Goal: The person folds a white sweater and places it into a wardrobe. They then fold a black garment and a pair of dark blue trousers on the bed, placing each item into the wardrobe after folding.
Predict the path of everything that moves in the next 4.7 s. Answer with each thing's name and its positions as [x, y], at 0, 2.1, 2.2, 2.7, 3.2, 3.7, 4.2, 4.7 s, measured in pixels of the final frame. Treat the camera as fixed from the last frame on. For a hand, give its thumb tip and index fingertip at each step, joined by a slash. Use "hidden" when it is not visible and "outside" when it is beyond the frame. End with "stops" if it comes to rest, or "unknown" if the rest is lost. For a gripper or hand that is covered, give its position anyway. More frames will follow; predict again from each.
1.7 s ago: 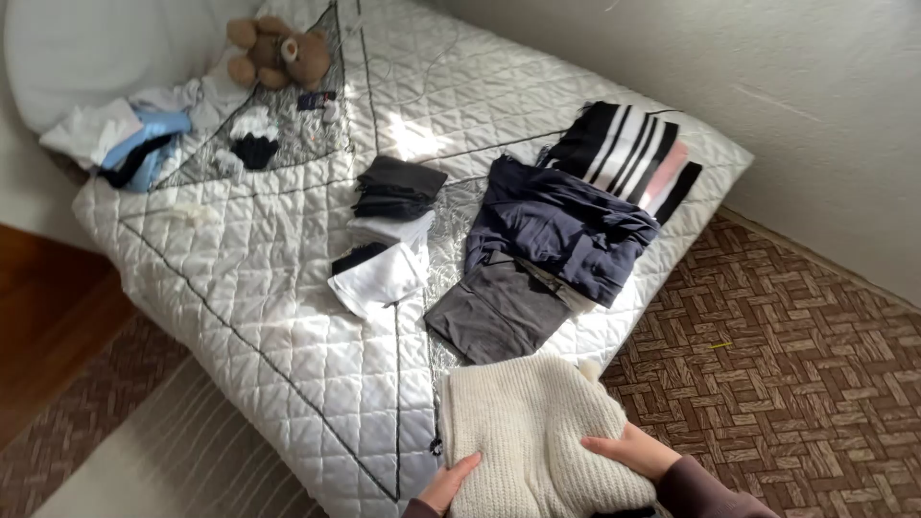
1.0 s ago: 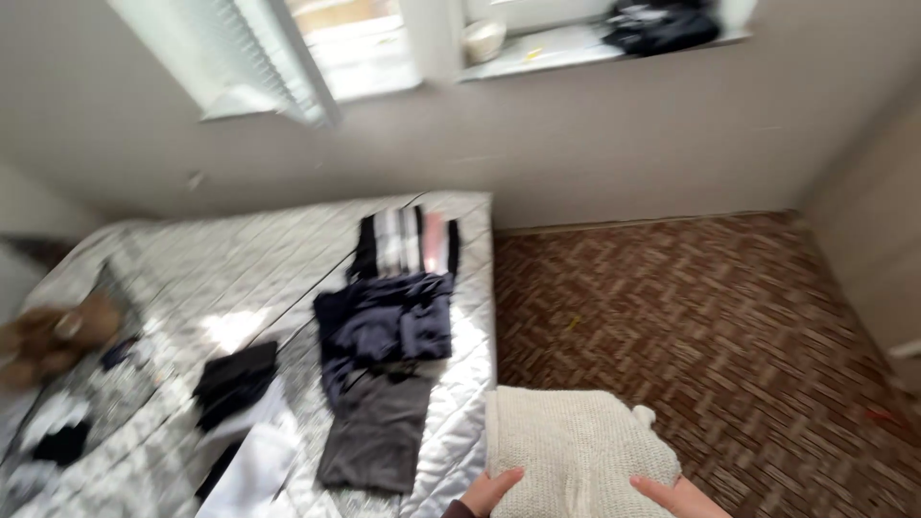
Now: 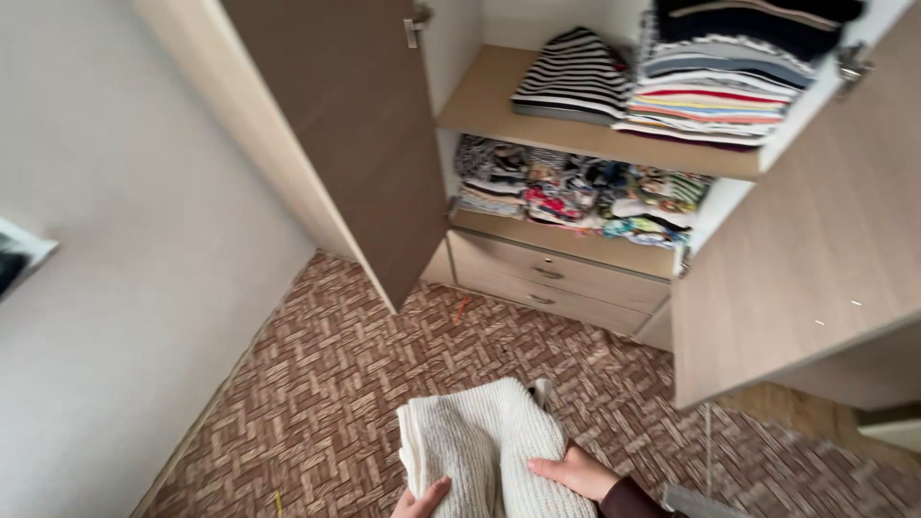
cream knit sweater stacked with a dark garment: [482, 453] outside [466, 43] outside outside [559, 0] stops
right hand: [529, 461]/[543, 469] [498, 73]/[476, 49] [518, 49]/[491, 24] [595, 15]/[622, 6] [623, 28]/[650, 28] [605, 46]/[615, 22] [589, 68]/[603, 72] [593, 59]/[604, 51]

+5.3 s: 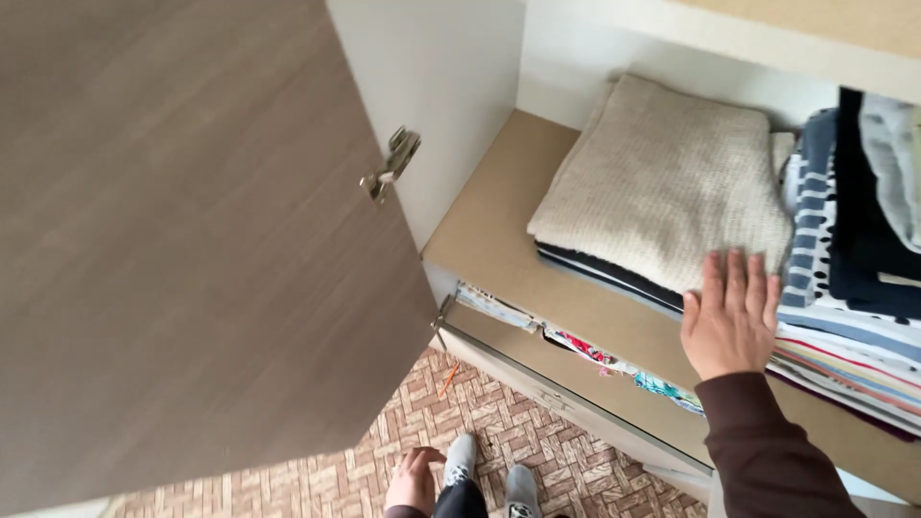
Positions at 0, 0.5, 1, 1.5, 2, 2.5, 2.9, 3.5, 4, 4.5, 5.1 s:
left hand: [425, 477]/[444, 460] outside outside outside outside outside outside outside outside outside outside
right hand: [689, 293]/[714, 252] [672, 302]/[711, 264] unknown

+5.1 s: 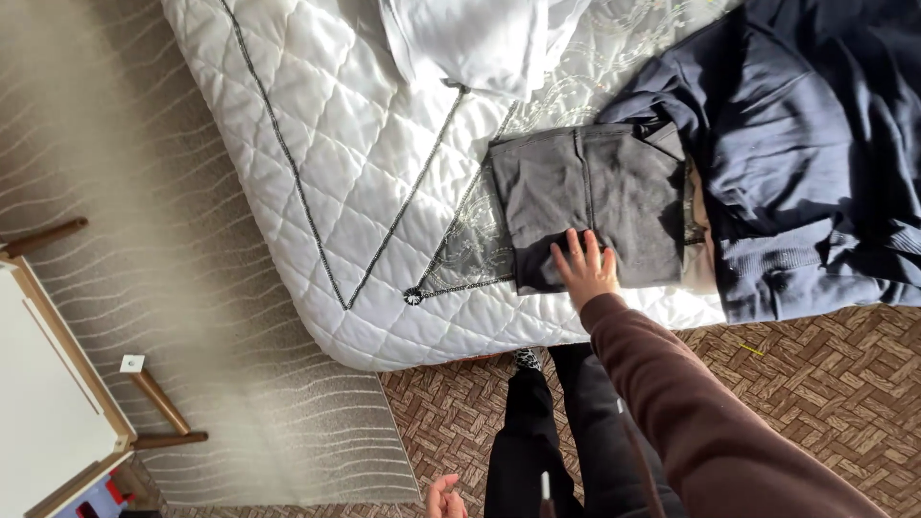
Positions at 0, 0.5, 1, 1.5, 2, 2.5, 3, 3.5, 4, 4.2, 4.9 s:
black top with lace trim: [590, 206] [564, 213] [549, 383] [520, 418] [521, 398] [530, 364] [603, 342] [585, 491] outside [469, 460] [523, 397]
left hand: [452, 490]/[455, 474] [446, 459]/[462, 448] [475, 405]/[515, 383] [457, 471]/[507, 445] [406, 469]/[380, 412] [263, 513]/[220, 505] outside unknown
right hand: [570, 293]/[553, 245] [596, 233]/[595, 210] [610, 465]/[592, 444] [572, 445]/[568, 371] [641, 423]/[634, 382] [843, 397]/[858, 373] outside outside unknown

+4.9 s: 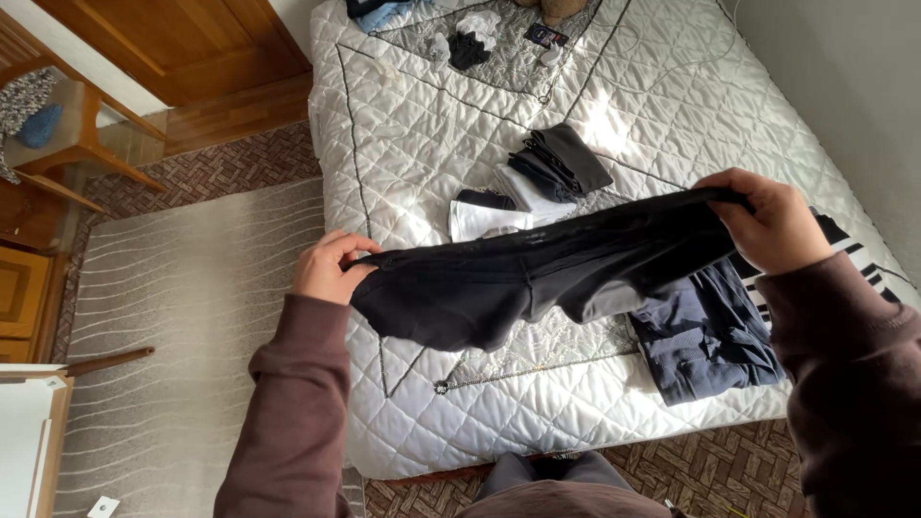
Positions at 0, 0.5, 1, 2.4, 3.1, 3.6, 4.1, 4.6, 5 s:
black top with lace trim: [535, 273] [528, 266] [521, 271] [531, 330] [505, 311] [484, 298] [512, 385] [508, 379] [500, 356]
left hand: [373, 265]/[378, 256] [365, 245]/[382, 237] [367, 250]/[386, 236] [429, 267]/[442, 282] [425, 251]/[438, 262] [428, 273]/[445, 288] [515, 491]/[522, 499] [507, 481]/[518, 482] [477, 407]/[485, 408]
right hand: [718, 205]/[697, 193] [706, 201]/[682, 196] [694, 216]/[661, 212] [631, 245]/[599, 263] [571, 225]/[547, 244] [538, 244]/[510, 273] [563, 470]/[562, 475] [568, 444]/[559, 450] [545, 371]/[535, 377]

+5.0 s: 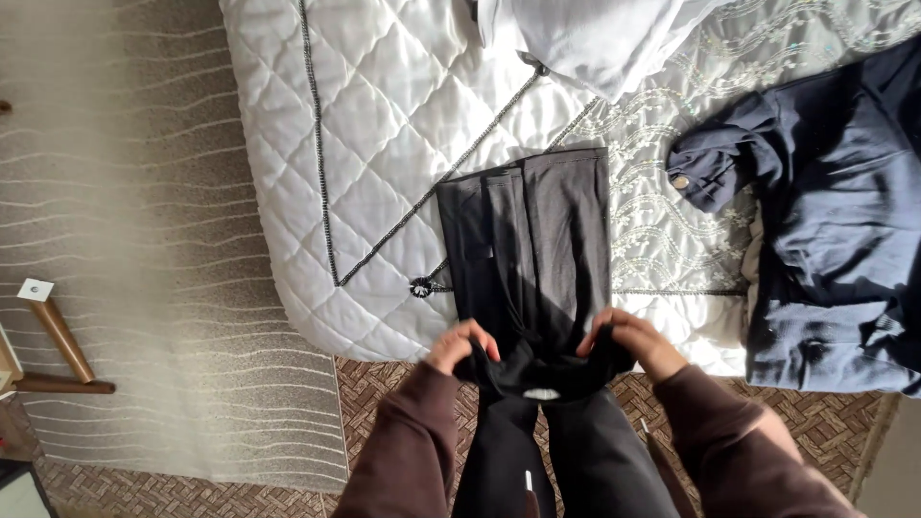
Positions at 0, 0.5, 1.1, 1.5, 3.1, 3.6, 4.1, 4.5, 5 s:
black top with lace trim: [532, 273] [520, 217] [526, 224] [526, 217] outside outside outside outside outside
left hand: [478, 348]/[491, 353] [446, 245]/[433, 243] [469, 307]/[457, 307] [493, 287]/[461, 289] unknown
right hand: [608, 330]/[586, 330] [583, 218]/[604, 199] [612, 255]/[622, 254] [580, 262]/[609, 267] outside outside outside outside outside

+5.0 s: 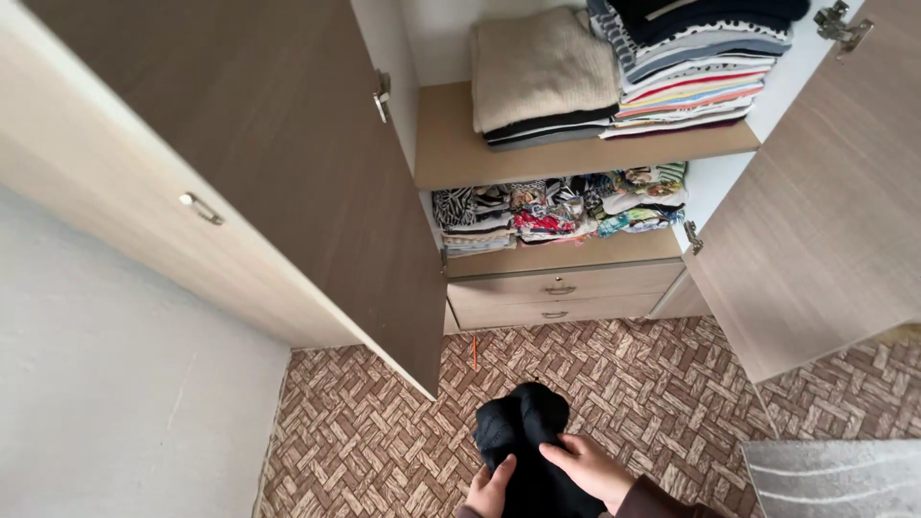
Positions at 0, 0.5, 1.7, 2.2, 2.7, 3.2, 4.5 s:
black top with lace trim: [527, 443] [544, 406] [573, 280] outside [539, 68] [542, 72] [541, 77]
left hand: [511, 454]/[517, 458] [524, 407]/[529, 411] [566, 280]/[559, 289] outside [487, 54]/[471, 76] [489, 77]/[481, 91] [488, 102]/[478, 114]
right hand: [541, 443]/[539, 454] [554, 380]/[558, 397] [577, 259]/[585, 264] outside [605, 38]/[612, 25] [614, 66]/[602, 43] [589, 99]/[580, 72]

